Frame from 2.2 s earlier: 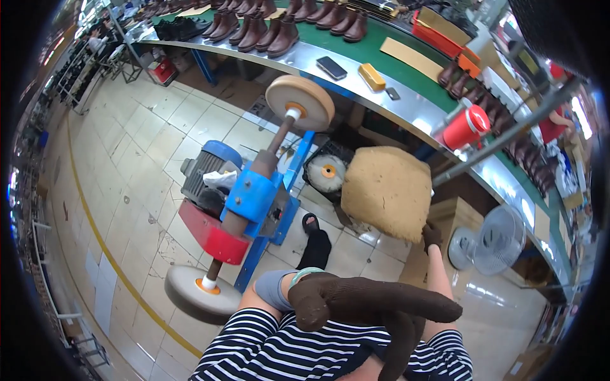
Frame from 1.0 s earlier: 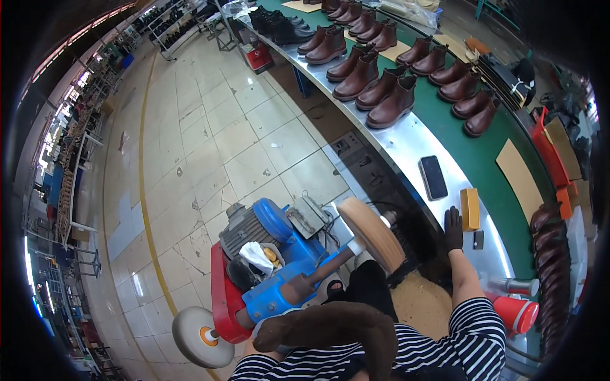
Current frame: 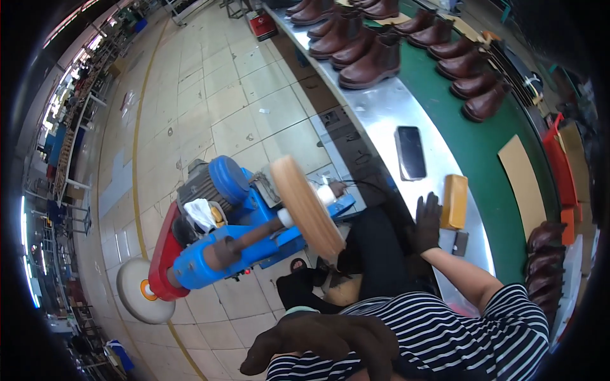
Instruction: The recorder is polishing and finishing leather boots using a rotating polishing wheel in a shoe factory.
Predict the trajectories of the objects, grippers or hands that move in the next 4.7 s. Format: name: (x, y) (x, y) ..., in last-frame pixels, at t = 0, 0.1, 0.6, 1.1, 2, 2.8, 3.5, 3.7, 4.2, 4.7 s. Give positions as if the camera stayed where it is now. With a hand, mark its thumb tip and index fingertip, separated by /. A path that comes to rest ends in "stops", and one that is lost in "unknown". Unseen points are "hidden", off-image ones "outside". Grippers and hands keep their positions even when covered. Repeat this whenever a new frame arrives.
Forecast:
yellow polishing wax bar: (454, 202) (454, 202) (451, 193) (465, 169) (339, 243) (421, 213) (447, 206) stops
brown leather ankle boot: (486, 102) (486, 102) (486, 102) (486, 102) (486, 102) (486, 102) (486, 102) (493, 109) (497, 110) (504, 119)
right hand: (410, 226)/(424, 197) (408, 225)/(422, 197) (439, 204)/(466, 184) (458, 170)/(472, 162) (339, 255)/(346, 239) (408, 212)/(427, 193) (463, 117)/(461, 112) (483, 99)/(482, 95) (492, 96)/(491, 92) (506, 123)/(501, 120)

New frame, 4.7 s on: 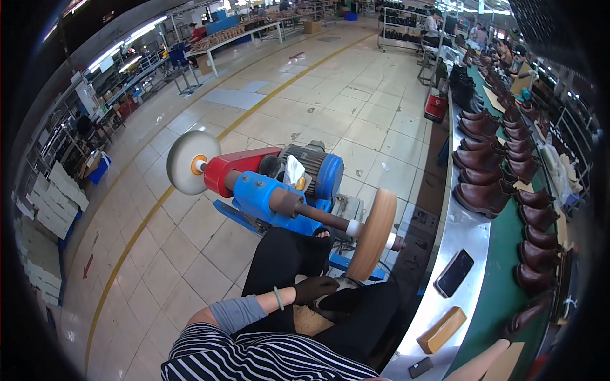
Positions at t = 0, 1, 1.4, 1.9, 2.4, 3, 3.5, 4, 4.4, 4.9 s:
brown leather ankle boot: (529, 314) (349, 309) (334, 300) (338, 305) (346, 303) (343, 299) (346, 316) (374, 304) (357, 314) (324, 301)
left hand: (335, 289)/(337, 287) (361, 271)/(369, 269) (345, 262)/(360, 266) (346, 259)/(367, 267) (346, 262)/(368, 274) (357, 266)/(363, 264) (362, 286)/(364, 288) (346, 254)/(365, 263) (338, 271)/(356, 279) (325, 294)/(332, 291)
right hand: (527, 321)/(526, 317) (383, 272)/(385, 265) (383, 257)/(376, 249) (399, 257)/(383, 249) (396, 262)/(382, 255) (393, 258)/(384, 250) (378, 303)/(367, 293) (378, 320)/(373, 309) (348, 345)/(370, 322) (327, 333)/(342, 292)

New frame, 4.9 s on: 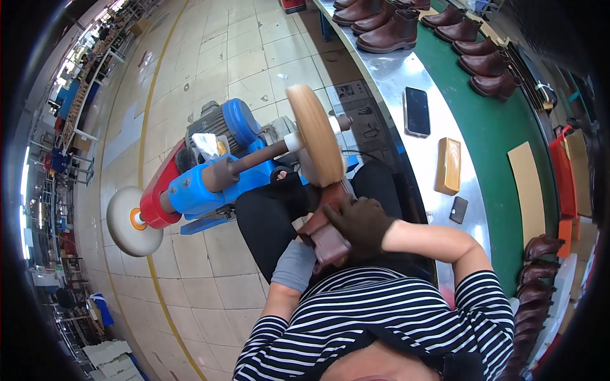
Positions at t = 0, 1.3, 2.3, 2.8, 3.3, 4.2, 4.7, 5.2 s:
brown leather ankle boot: (327, 227) (326, 207) (334, 211) (360, 206) (353, 196) (370, 187) (347, 203) (441, 122)
left hand: (322, 219)/(325, 211) (335, 205)/(338, 192) (318, 195)/(327, 187) (345, 195)/(353, 192) (338, 193)/(346, 188) (328, 177)/(346, 174) (332, 191)/(333, 182) (339, 179)/(352, 140)
right hand: (356, 249)/(333, 206) (331, 179)/(326, 178) (339, 148)/(327, 156) (364, 170)/(359, 160) (358, 211)/(367, 171) (330, 217)/(315, 210) (385, 211)/(385, 185) (448, 188)/(446, 148)

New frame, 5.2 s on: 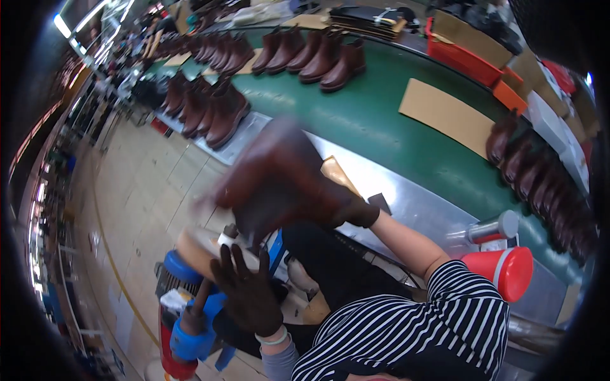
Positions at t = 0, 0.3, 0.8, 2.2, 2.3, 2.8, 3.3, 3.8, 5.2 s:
brown leather ankle boot: (276, 181) (437, 96) (480, 137) stops
brown leather ankle boot: (343, 69) (343, 69) (343, 69) (327, 203) (312, 261) (293, 277) (296, 278) (296, 283) (297, 283)
left hand: (226, 298)/(222, 261) (318, 233)/(313, 219) (336, 206)/(324, 194) (303, 236)/(299, 224) (287, 244)/(291, 232) (271, 265)/(272, 259) (264, 259)/(264, 253) (272, 265)/(272, 257) (272, 264)/(281, 257)
right hand: (333, 219)/(310, 186) (445, 120)/(424, 111) (412, 110)/(401, 114) (331, 144)/(324, 134) (287, 204)/(284, 197) (243, 246)/(246, 256) (238, 235)/(240, 247) (247, 244)/(247, 248) (319, 309)/(299, 271)

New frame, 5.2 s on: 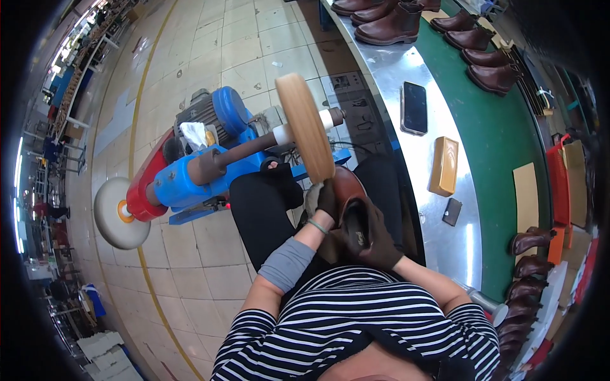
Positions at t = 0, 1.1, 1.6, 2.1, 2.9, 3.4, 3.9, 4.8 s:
brown leather ankle boot: (353, 211) (300, 197) (370, 207) (343, 219) (333, 204) (329, 231) (325, 204) (384, 207)
left hand: (330, 173)/(340, 174) (280, 171)/(290, 164) (327, 194)/(331, 184) (332, 203)/(342, 194) (322, 192)/(334, 186) (315, 212)/(327, 207) (298, 185)/(309, 178) (340, 204)/(346, 195)
right hand: (350, 250)/(364, 203) (325, 239)/(304, 192) (407, 242)/(401, 201) (356, 194)/(358, 182) (326, 163)/(323, 160) (342, 198)/(332, 185) (329, 144)/(319, 149) (383, 194)/(396, 159)

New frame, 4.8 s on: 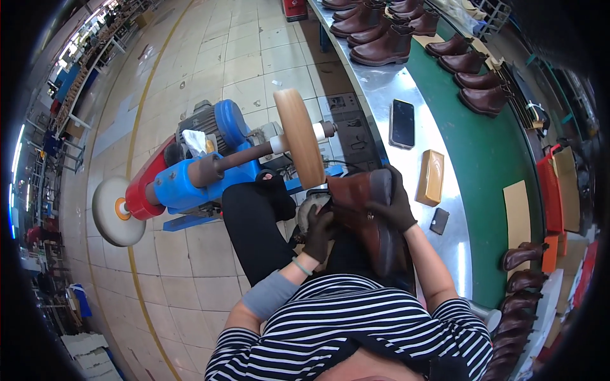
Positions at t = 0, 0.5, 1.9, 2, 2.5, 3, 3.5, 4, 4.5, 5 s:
brown leather ankle boot: (370, 211) (363, 204) (315, 210) (346, 193) (525, 218) (523, 266) stops
brown leather ankle boot: (483, 100) (483, 100) (483, 100) (483, 100) (483, 100) (483, 100) (485, 106) (488, 121) (377, 228) (380, 247)
left hand: (330, 212)/(336, 204) (314, 175)/(326, 169) (279, 194)/(294, 183) (286, 191)/(306, 176) (391, 197)/(395, 188) (404, 188)/(403, 169) (408, 190)/(410, 173) (409, 188)/(412, 172) (339, 191)/(349, 192) (374, 240)/(382, 226)
right hand: (370, 201)/(383, 169) (321, 206)/(312, 184) (357, 205)/(343, 172) (378, 212)/(379, 163) (517, 235)/(514, 217) (488, 172)/(478, 164) (482, 107)/(468, 103) (486, 132)/(480, 129) (422, 220)/(415, 225) (417, 174)/(445, 149)

